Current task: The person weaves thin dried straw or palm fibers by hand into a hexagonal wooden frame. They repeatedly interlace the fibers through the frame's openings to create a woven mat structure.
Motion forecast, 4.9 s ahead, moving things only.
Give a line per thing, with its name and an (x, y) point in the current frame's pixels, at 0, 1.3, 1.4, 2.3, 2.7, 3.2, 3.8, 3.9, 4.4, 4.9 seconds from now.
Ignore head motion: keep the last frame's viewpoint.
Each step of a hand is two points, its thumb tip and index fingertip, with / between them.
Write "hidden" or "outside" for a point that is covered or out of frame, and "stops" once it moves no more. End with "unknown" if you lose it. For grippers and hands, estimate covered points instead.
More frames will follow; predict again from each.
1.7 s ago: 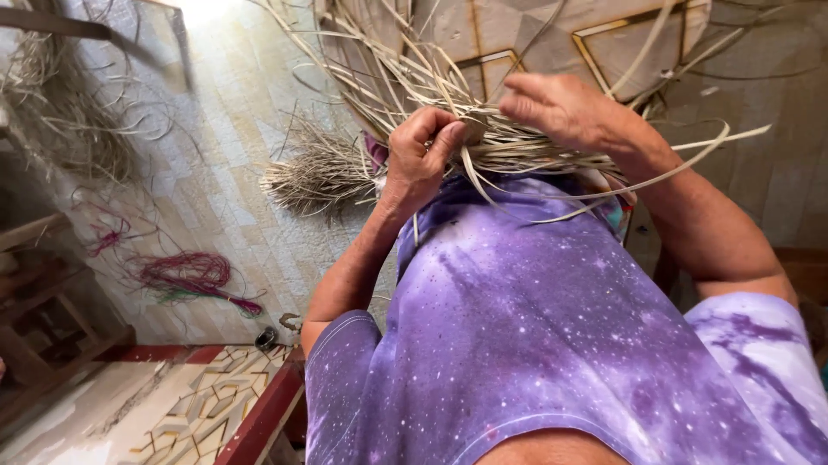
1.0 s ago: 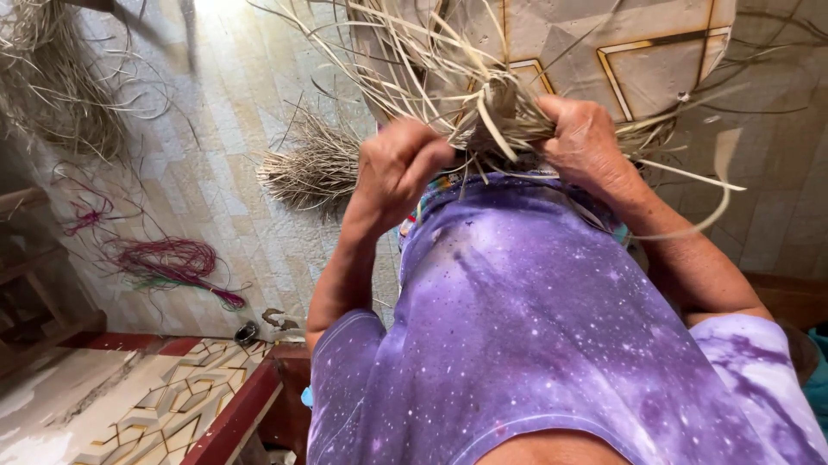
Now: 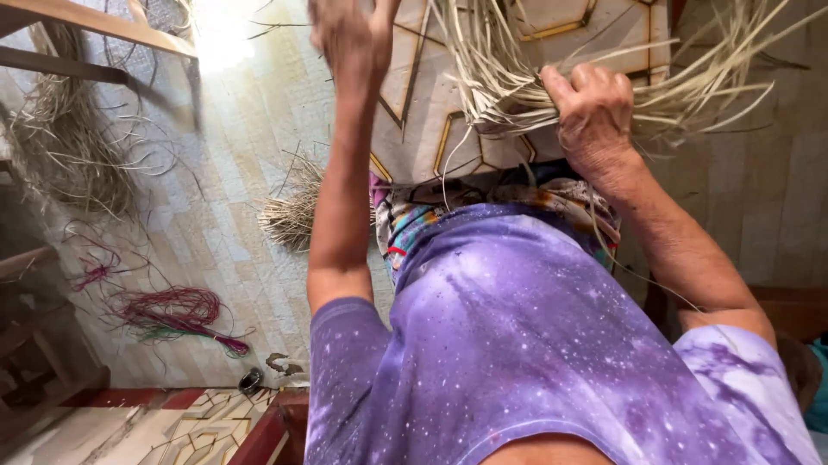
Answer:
partly woven straw piece: (515, 98) (518, 95) (520, 94) (496, 93) (499, 97) (506, 93) (496, 85) stops
right hand: (563, 83)/(550, 73) (626, 190)/(637, 131) (607, 186)/(640, 97) (494, 123)/(488, 115) (496, 143)/(510, 134) (498, 135)/(520, 133) (495, 129)/(518, 129) (496, 130)/(518, 129) (489, 130)/(512, 130) (490, 111)/(502, 106)

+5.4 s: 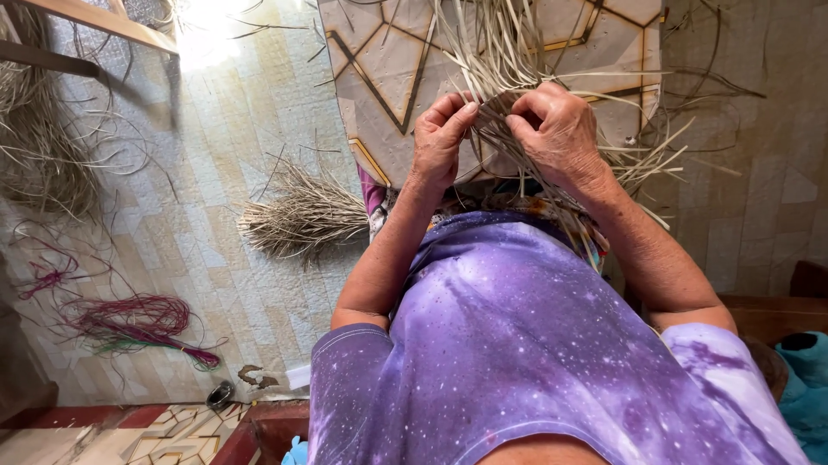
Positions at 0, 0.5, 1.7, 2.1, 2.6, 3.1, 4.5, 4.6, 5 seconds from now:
left hand: (475, 106)/(473, 113) (485, 109)/(479, 98) (483, 112)/(457, 101) (463, 111)/(462, 108) (474, 119)/(472, 122) (487, 133)/(476, 135) (497, 131)/(500, 128) (498, 132)/(501, 130) (497, 131)/(493, 137)
right hand: (513, 115)/(514, 117) (501, 101)/(487, 89) (509, 135)/(516, 137) (513, 125)/(517, 131) (497, 136)/(501, 137) (486, 136)/(487, 139) (500, 158)/(493, 160) (502, 154)/(490, 156) (519, 119)/(494, 107)

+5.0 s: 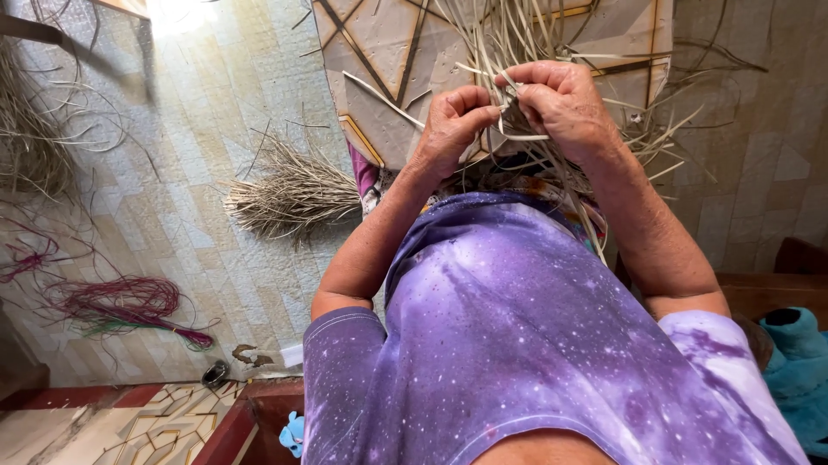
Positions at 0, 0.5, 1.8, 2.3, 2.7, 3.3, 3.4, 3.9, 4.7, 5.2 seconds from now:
partly woven straw piece: (524, 78) (534, 79) (523, 85) (519, 84) (522, 79) (533, 75) (536, 74) stops
right hand: (523, 97)/(497, 84) (578, 24)/(564, 30) (497, 82)/(524, 67) (498, 95)/(499, 91) (499, 93)/(506, 88) (550, 100)/(537, 100) (537, 124)/(526, 120) (525, 160)/(519, 149) (513, 164)/(510, 158) (525, 157)/(522, 160)

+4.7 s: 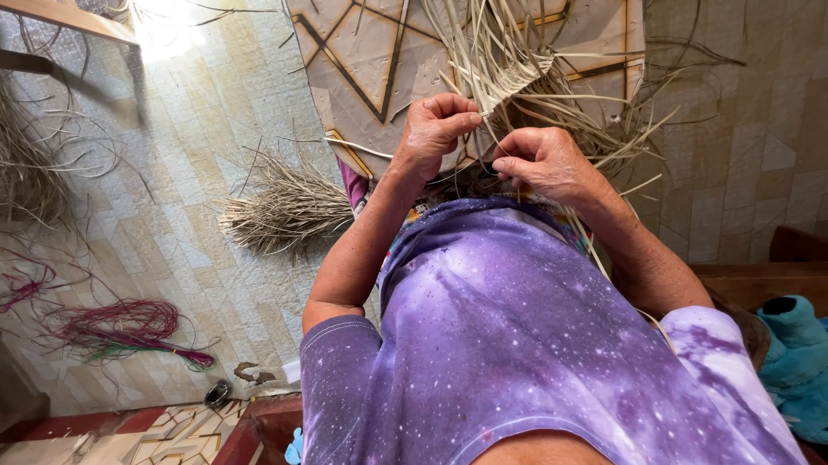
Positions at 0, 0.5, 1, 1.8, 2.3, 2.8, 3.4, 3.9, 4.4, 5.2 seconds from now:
left hand: (483, 117)/(478, 110) (481, 118)/(478, 110) (484, 119)/(479, 116) (492, 117)/(489, 112) (490, 117)/(487, 113) (486, 123)/(495, 115) (490, 109)/(489, 109) (491, 108)/(490, 105) (490, 112)/(487, 117) (492, 109)/(491, 113)
right hand: (496, 169)/(494, 163) (506, 161)/(503, 164) (581, 67)/(622, 32) (486, 147)/(496, 120) (491, 102)/(491, 101) (486, 105)/(486, 111) (477, 111)/(483, 104) (483, 107)/(492, 98) (479, 80)/(487, 81) (491, 80)/(496, 78)

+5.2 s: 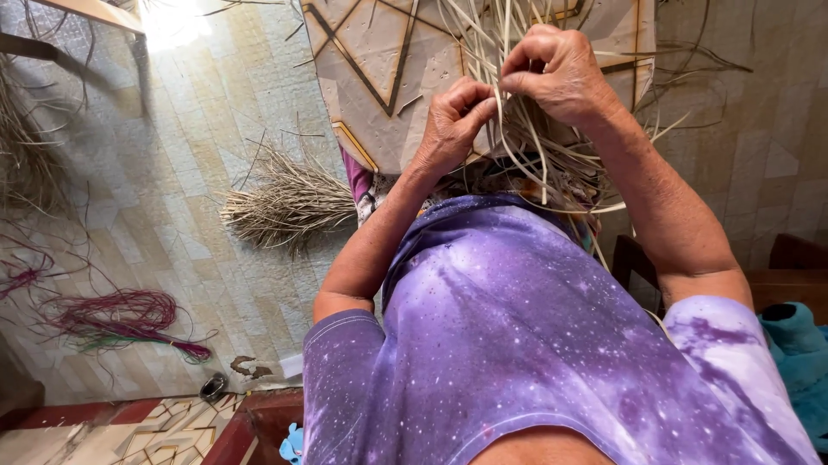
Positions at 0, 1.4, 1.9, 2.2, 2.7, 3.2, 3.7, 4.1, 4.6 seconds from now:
partly woven straw piece: (520, 85) (528, 74) (533, 78) (532, 83) (541, 78) (541, 80) (544, 82) (551, 81) (541, 83)
left hand: (501, 104)/(500, 107) (495, 105)/(501, 105) (492, 117)/(493, 119) (504, 111)/(498, 119) (511, 104)/(507, 112) (517, 105)/(512, 111) (523, 112)/(518, 115) (527, 112)/(518, 118) (528, 120)/(517, 127)
right hand: (501, 75)/(506, 72) (503, 119)/(509, 123) (494, 151)/(461, 106) unknown

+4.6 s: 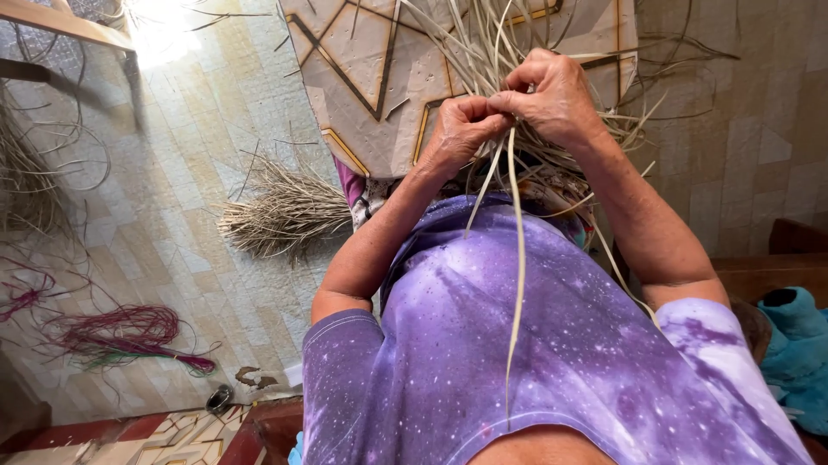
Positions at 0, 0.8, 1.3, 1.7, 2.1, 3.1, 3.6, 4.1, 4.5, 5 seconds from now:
partly woven straw piece: (523, 83) (516, 85) (520, 84) (504, 73) (499, 72) (508, 76) stops
left hand: (512, 119)/(501, 127) (495, 106)/(482, 90) (496, 124)/(476, 126) (472, 117)/(467, 115) (475, 124)/(473, 118) (482, 127)/(482, 127) (488, 131)/(493, 125) (487, 124)/(497, 115) (486, 117)/(489, 123) (487, 114)/(482, 120)
right hand: (491, 100)/(502, 96) (487, 99)/(502, 96) (515, 131)/(523, 113) (489, 114)/(496, 94) (492, 88)/(489, 89) (499, 111)/(497, 109) (482, 113)/(489, 105) (480, 113)/(490, 110) (484, 104)/(490, 106) (487, 124)/(482, 127)

